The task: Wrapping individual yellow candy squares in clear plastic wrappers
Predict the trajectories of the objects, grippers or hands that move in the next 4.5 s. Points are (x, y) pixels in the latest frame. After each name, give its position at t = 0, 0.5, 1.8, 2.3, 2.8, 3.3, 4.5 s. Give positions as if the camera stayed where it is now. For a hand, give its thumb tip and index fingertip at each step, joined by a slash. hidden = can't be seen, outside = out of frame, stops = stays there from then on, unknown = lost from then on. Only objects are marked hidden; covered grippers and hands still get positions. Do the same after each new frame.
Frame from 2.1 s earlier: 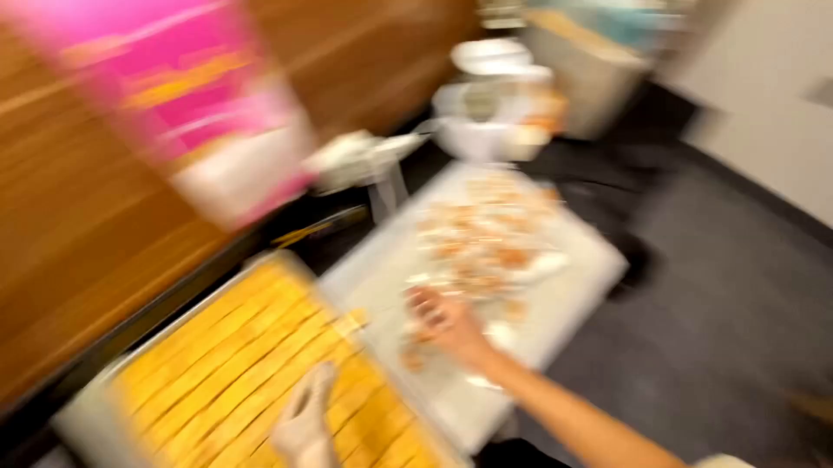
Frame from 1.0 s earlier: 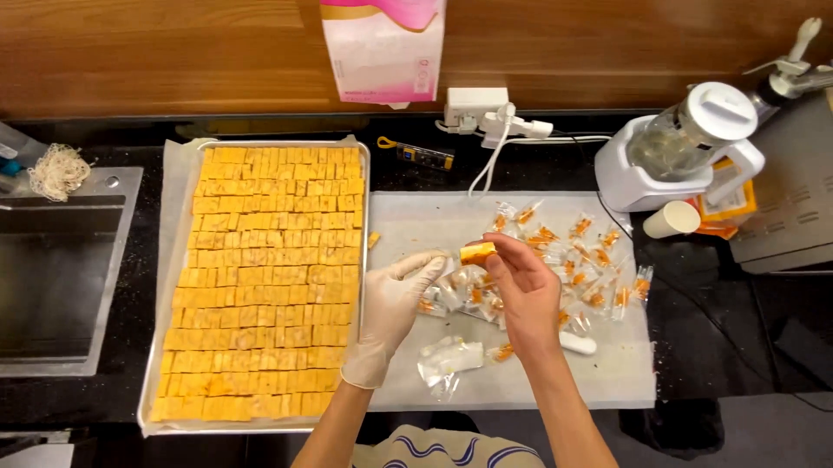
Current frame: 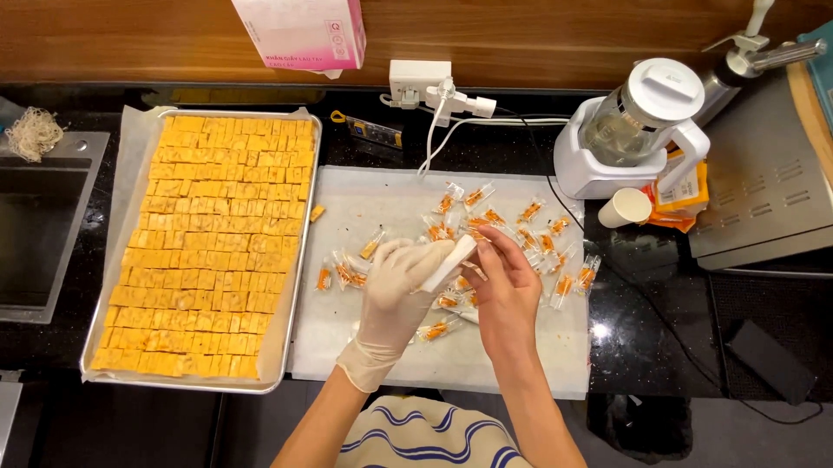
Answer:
yellow candy piece: (316, 213) (316, 213) (316, 213) (316, 213) (316, 213) (316, 213) (337, 218)
clear plastic wrapper: hidden hidden hidden (349, 271) (364, 234) (396, 256) (228, 255)
left hand: (458, 269)/(454, 246) (472, 270)/(452, 224) (362, 331)/(366, 331) (369, 279)/(339, 268) (379, 251)/(358, 239) (416, 264)/(412, 263) (224, 259)/(222, 253)
right hand: (482, 246)/(480, 228) (479, 259)/(485, 235) (513, 252)/(527, 233) (430, 299)/(431, 272) (408, 280)/(417, 242) (412, 264)/(422, 223) (337, 223)/(340, 214)

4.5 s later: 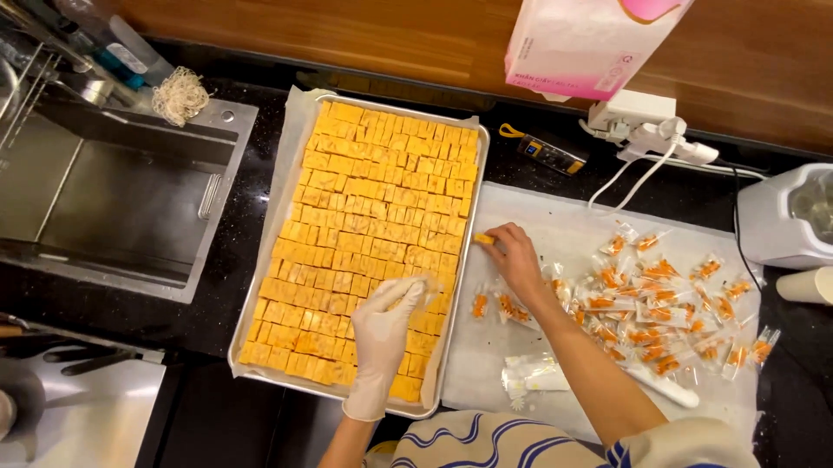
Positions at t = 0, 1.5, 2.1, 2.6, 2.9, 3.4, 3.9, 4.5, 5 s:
yellow candy piece: (484, 239) (692, 376) (673, 365) (672, 357) (635, 360) (635, 350) (634, 359) hidden hidden
clear plastic wrapper: (429, 286) (629, 331) (652, 352) (645, 342) (618, 345) (619, 337) (619, 345) hidden hidden
left hand: (424, 289)/(424, 283) (639, 335)/(639, 321) (658, 359)/(668, 353) (638, 360)/(663, 338) (633, 368)/(645, 344) (625, 365)/(618, 299) (611, 336)/(593, 327) (490, 362)/(504, 353) (485, 340)/(497, 323)
right hand: (481, 244)/(485, 235) (669, 375)/(687, 361) (662, 364)/(674, 348) (667, 350)/(688, 340) (638, 350)/(656, 326) (640, 348)/(671, 321) (628, 341)/(654, 313) (686, 330)/(700, 319) (628, 351)/(634, 335)

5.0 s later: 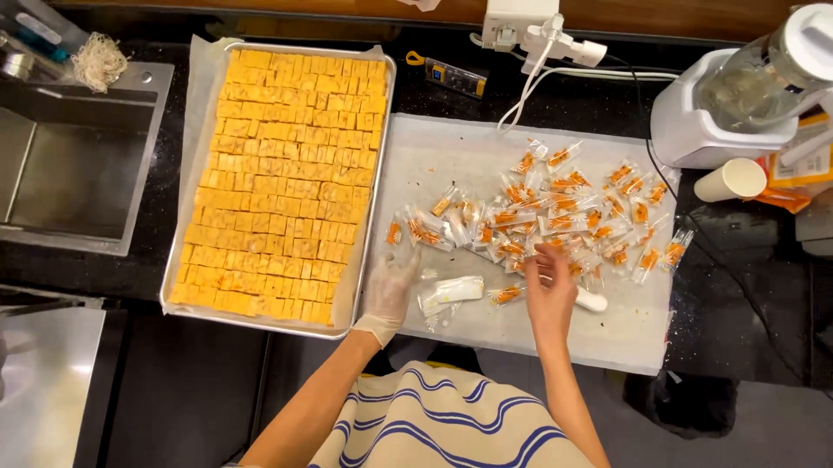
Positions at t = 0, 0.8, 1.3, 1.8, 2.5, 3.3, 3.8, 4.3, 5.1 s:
yellow candy piece: hidden hidden hidden hidden hidden (355, 311) (353, 309) (314, 272) (297, 271)
clear plastic wrapper: (406, 255) (366, 234) (315, 243) (309, 278) (267, 266) (279, 284) (280, 281) (291, 274) (289, 267)
left hand: (412, 271)/(419, 252) (386, 243)/(377, 234) (348, 247)/(341, 231) (316, 284)/(326, 271) (269, 264)/(266, 258) (284, 281)/(284, 275) (285, 279)/(287, 273) (291, 273)/(293, 268) (294, 262)/(299, 258)
right hand: (532, 262)/(539, 248) (355, 291)/(376, 257) (333, 290)/(349, 258) (314, 266)/(321, 241) (313, 291)/(312, 277) (353, 322)/(350, 298) (348, 306)/(357, 299) (312, 279)/(329, 257) (306, 275)/(309, 262)

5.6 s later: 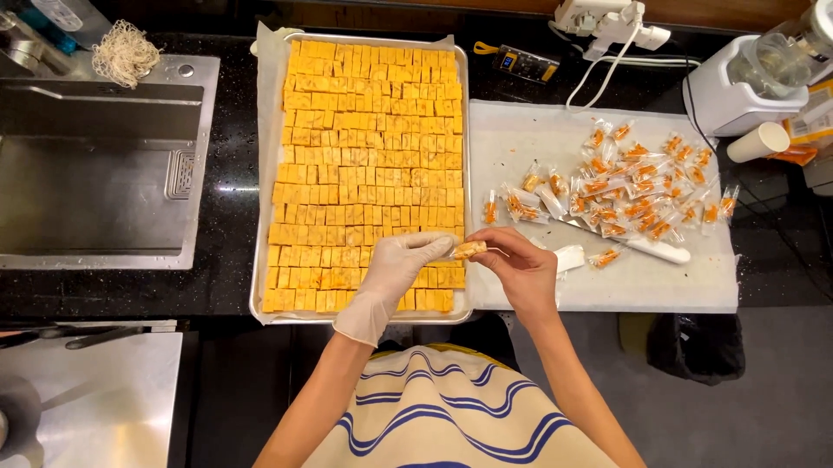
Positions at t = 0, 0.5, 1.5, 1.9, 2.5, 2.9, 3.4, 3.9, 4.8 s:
yellow candy piece: (470, 248) (469, 231) (460, 232) (477, 271) (531, 177) (513, 177) stops
clear plastic wrapper: (457, 250) (461, 232) (465, 231) (482, 261) (532, 175) (515, 179) stops
clear plastic wrapper: hidden hidden hidden hidden (525, 255) (525, 255) (532, 247) (500, 219) (400, 215)
left hand: (452, 242)/(451, 235) (473, 249)/(453, 206) (471, 244)/(457, 208) (494, 256)/(485, 247) (536, 189)/(530, 176) (517, 236)/(518, 228) (495, 246)/(499, 235) (485, 244)/(483, 239) (425, 232)/(414, 223)
right hand: (472, 255)/(476, 238) (480, 232)/(481, 217) (496, 233)/(511, 206) (494, 253)/(510, 225) (536, 267)/(564, 246) (502, 279)/(525, 247) (511, 270)/(510, 266) (510, 213)/(500, 204) (414, 232)/(418, 196)

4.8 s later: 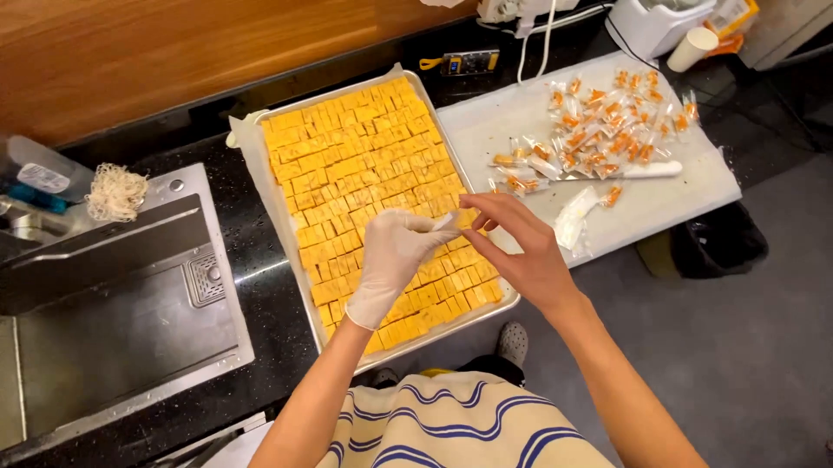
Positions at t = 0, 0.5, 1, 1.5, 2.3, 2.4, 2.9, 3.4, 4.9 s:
clear plastic wrapper: (452, 222) (481, 231) (491, 245) (468, 253) (440, 260) (441, 261) (480, 249) (466, 232) (454, 232)
yellow candy piece: hidden hidden hidden hidden (491, 289) (492, 285) (493, 237) hidden (485, 215)
left hand: (463, 233)/(448, 231) (483, 242)/(477, 242) (500, 258)/(504, 237) (464, 247)/(464, 242) (436, 259)/(435, 256) (438, 262)/(437, 257) (476, 252)/(473, 244) (459, 235)/(458, 234) (448, 233)/(446, 233)
right hand: (464, 234)/(459, 201) (502, 241)/(494, 223) (483, 271)/(480, 214) (456, 268)/(459, 219) (488, 298)/(495, 286) (488, 291)/(494, 282) (497, 248)/(500, 223) (458, 256)/(461, 224) (498, 211)/(487, 205)

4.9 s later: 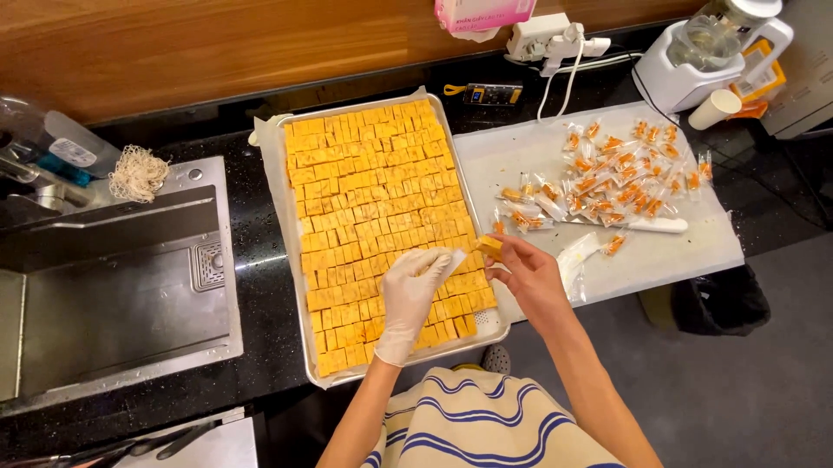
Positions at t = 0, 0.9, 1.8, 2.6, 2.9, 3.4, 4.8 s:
clear plastic wrapper: (454, 260) (512, 249) (617, 277) (528, 227) (520, 223) (542, 221) (546, 235)
yellow candy piece: (488, 246) (532, 245) (685, 305) (540, 216) (545, 214) (579, 218) (630, 262)
left hand: (450, 258)/(448, 257) (510, 253)/(509, 259) (600, 274)/(612, 280) (529, 228)/(530, 224) (522, 227)/(524, 222) (540, 219)/(542, 216) (548, 224)/(554, 222)
right hand: (500, 244)/(491, 236) (532, 254)/(535, 230) (684, 309)/(695, 300) (547, 218)/(547, 207) (542, 221)/(560, 204) (576, 225)/(604, 215) (625, 268)/(642, 260)

